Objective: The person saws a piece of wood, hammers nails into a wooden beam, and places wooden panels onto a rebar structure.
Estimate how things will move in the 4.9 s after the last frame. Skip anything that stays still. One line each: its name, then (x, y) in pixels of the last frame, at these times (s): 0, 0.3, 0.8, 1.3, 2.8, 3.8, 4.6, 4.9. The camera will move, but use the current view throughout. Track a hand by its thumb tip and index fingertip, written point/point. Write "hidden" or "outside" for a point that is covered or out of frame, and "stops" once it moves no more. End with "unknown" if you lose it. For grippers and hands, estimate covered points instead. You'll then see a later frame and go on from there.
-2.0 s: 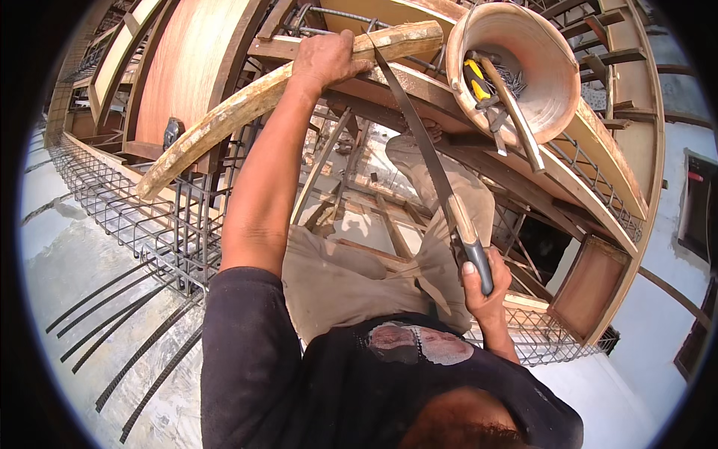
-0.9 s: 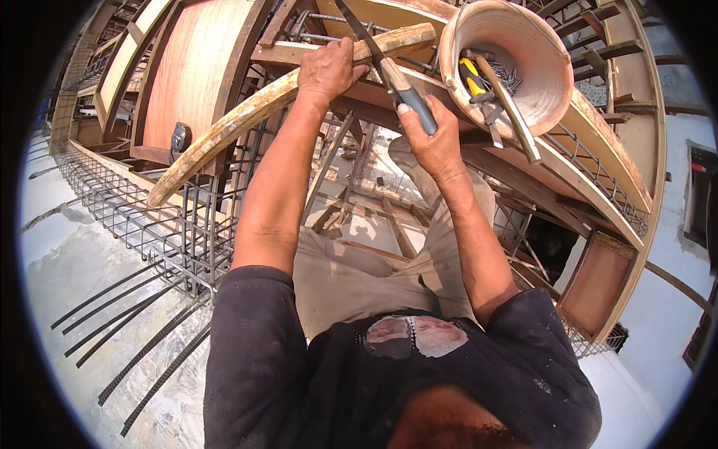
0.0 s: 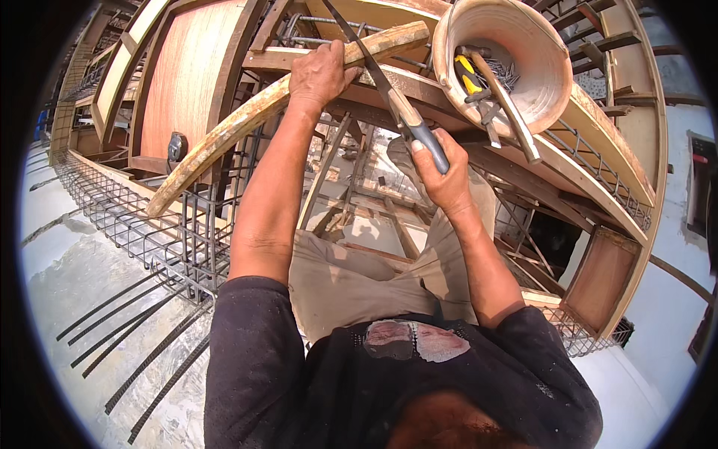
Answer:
hand saw: (380, 81) (429, 187) (424, 177) (403, 138) (376, 87) (398, 138) (473, 130) (589, 139)
long wooden beam: (264, 103) (253, 111) (252, 112) (248, 114) (257, 110) (248, 116) (258, 106) (268, 107)
right hand: (420, 163)/(427, 166) (459, 264)/(459, 257) (459, 254)/(459, 246) (438, 210)/(442, 213) (410, 160)/(418, 163) (424, 197)/(429, 194) (498, 249)/(492, 241) (552, 169)/(568, 177)

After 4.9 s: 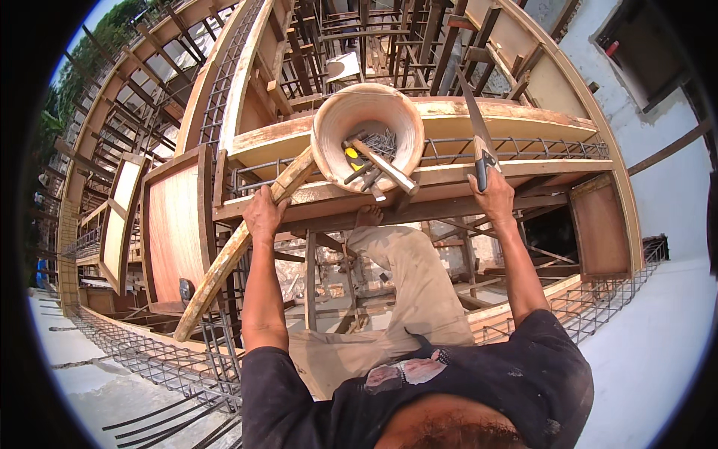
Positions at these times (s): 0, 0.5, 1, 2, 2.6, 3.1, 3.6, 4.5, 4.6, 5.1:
hand saw: (479, 132) (458, 142) stops
long wooden beam: (241, 240) (228, 259) (224, 271) (216, 273) (262, 244) (274, 227) (240, 215) (231, 213) (230, 214) (283, 239)
short wooden block: hidden hidden (297, 172) (252, 168) stops
left hand: (288, 200)/(269, 194) (279, 212)/(263, 201) (257, 242)/(239, 229) (258, 234)/(238, 230) (234, 175)/(246, 195) (230, 179)/(246, 169) (210, 175)/(230, 166) (209, 167)/(227, 157) (211, 167)/(229, 156) (260, 203)/(266, 198)
right hand: (465, 179)/(484, 175) (365, 263)/(355, 239) (293, 170)/(283, 162) (268, 188)/(268, 167) (336, 296)/(333, 277) (315, 240)/(276, 268) (275, 192)/(215, 223) (266, 189)/(218, 204) (264, 191)/(218, 206) (329, 302)/(309, 275)

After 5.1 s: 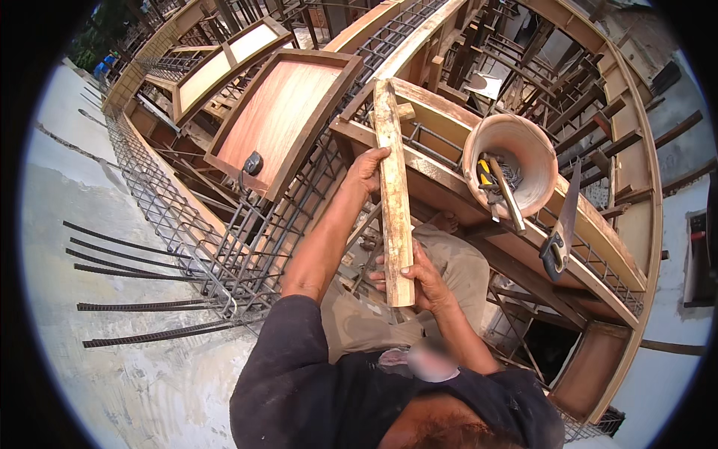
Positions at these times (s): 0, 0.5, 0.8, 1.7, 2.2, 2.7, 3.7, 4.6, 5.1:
long wooden beam: (394, 191) (314, 219) (318, 208) (310, 228) (323, 210) (308, 225) (314, 193) (309, 186) (309, 186)
wooden-handled hammer: (507, 193) (507, 193) (507, 193) (507, 193) (507, 193) (507, 193) (506, 197) (488, 303) (467, 298)
left hand: (389, 148)/(394, 147) (287, 205)/(296, 201) (278, 219)/(288, 217) (280, 239)/(299, 245) (290, 236)/(306, 239) (287, 237)/(297, 238) (274, 218)/(281, 217) (496, 162)/(497, 163) (504, 157)/(504, 154)
right hand: (406, 270)/(397, 236) (417, 266)/(417, 244) (405, 209)/(409, 184) (432, 288)/(432, 280) (429, 291)/(429, 284) (429, 286)/(428, 281) (522, 210)/(525, 203) (471, 294)/(470, 292) (458, 294)/(454, 294)

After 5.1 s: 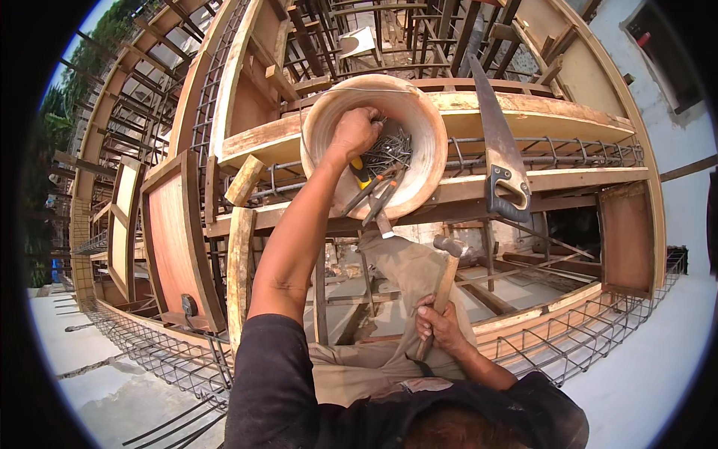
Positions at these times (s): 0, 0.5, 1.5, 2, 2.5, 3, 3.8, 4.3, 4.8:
wooden-handled hammer: (442, 294) (463, 230) (460, 279) (444, 276) (441, 273) (441, 274) (407, 234) (354, 272) (351, 273)
few steel nails: hidden (367, 128) hidden hidden (376, 121) (356, 158) (306, 258) (296, 314) (241, 286)
left hand: (378, 126)/(377, 121) (372, 131)/(369, 131) (398, 135)/(400, 129) (412, 140)/(408, 133) (380, 122)/(381, 121) (403, 143)/(398, 129) (282, 243)/(293, 238) (280, 308)/(289, 303) (244, 277)/(244, 274)
right hand: (421, 308)/(419, 308) (425, 257)/(424, 250) (434, 288)/(435, 282) (421, 292)/(422, 288) (420, 289)/(421, 283) (421, 286)/(421, 282) (356, 286)/(360, 269) (315, 313)/(320, 317) (324, 306)/(329, 287)

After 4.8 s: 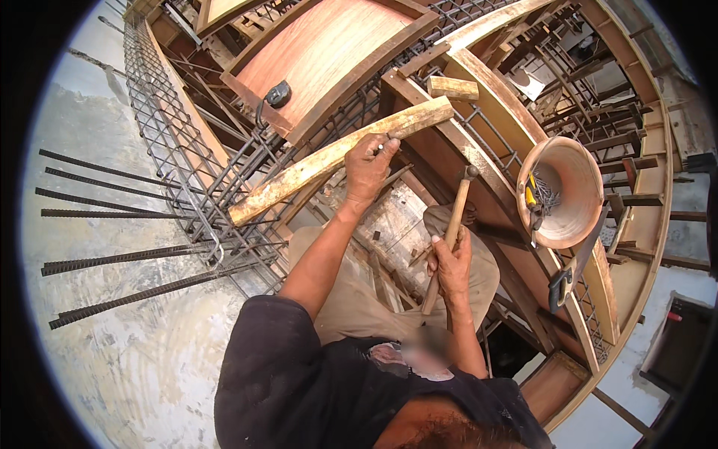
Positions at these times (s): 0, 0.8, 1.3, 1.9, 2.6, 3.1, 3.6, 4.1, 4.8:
wooden-handled hammer: (452, 230) (456, 211) (448, 187) (498, 139) (446, 148) (524, 153) (663, 299) (660, 292) (470, 141)
few steel nails: (383, 146) (391, 112) (392, 115) (400, 117) (403, 118) hidden hidden hidden hidden
left hand: (401, 145)/(395, 141) (399, 113)/(393, 108) (402, 117)/(393, 109) (407, 120)/(403, 112) (408, 126)/(405, 113) (391, 149)/(370, 126) stops
right hand: (439, 235)/(449, 226) (449, 254)/(455, 242) (442, 234)/(449, 221) (458, 203)/(469, 190) (441, 197)/(452, 197) (456, 204)/(467, 203) (590, 234)/(569, 204) (567, 219)/(560, 206) (466, 187)/(477, 193)

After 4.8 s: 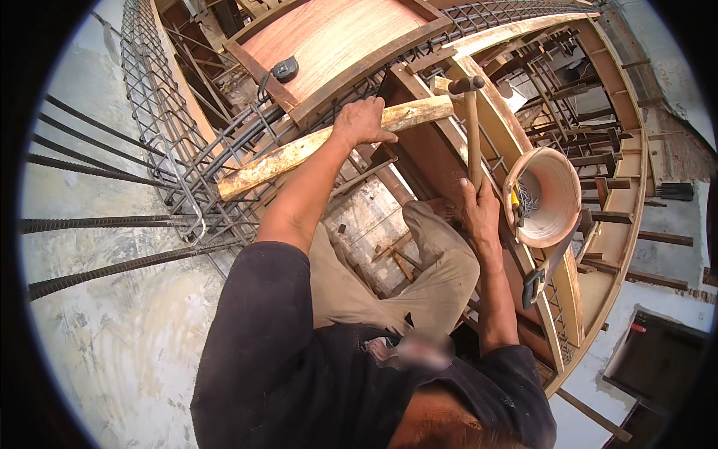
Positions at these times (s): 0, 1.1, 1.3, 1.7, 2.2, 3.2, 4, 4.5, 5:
long wooden beam: (325, 139) (330, 142) (330, 142) (330, 142) (330, 142) (332, 141) (343, 124) (344, 125) (348, 129)
wooden-handled hammer: (473, 144) (376, 170) (382, 173) (352, 187) (332, 169) (351, 172) (332, 165) (337, 155) (348, 172)
few steel nails: hidden (272, 177) (263, 167) (261, 166) (270, 166) (276, 164) hidden hidden hidden
left hand: (395, 140)/(379, 112) (284, 178)/(281, 174) (269, 160)/(266, 156) (269, 164)/(267, 158) (275, 166)/(272, 160) (279, 171)/(268, 155) (279, 165)/(265, 139) stops
right hand: (464, 185)/(472, 192) (363, 219)/(369, 208) (370, 227)/(377, 212) (360, 233)/(367, 219) (341, 231)/(349, 202) (352, 221)/(364, 216) (349, 211)/(359, 201) (349, 193)/(367, 188) (358, 206)/(373, 204)

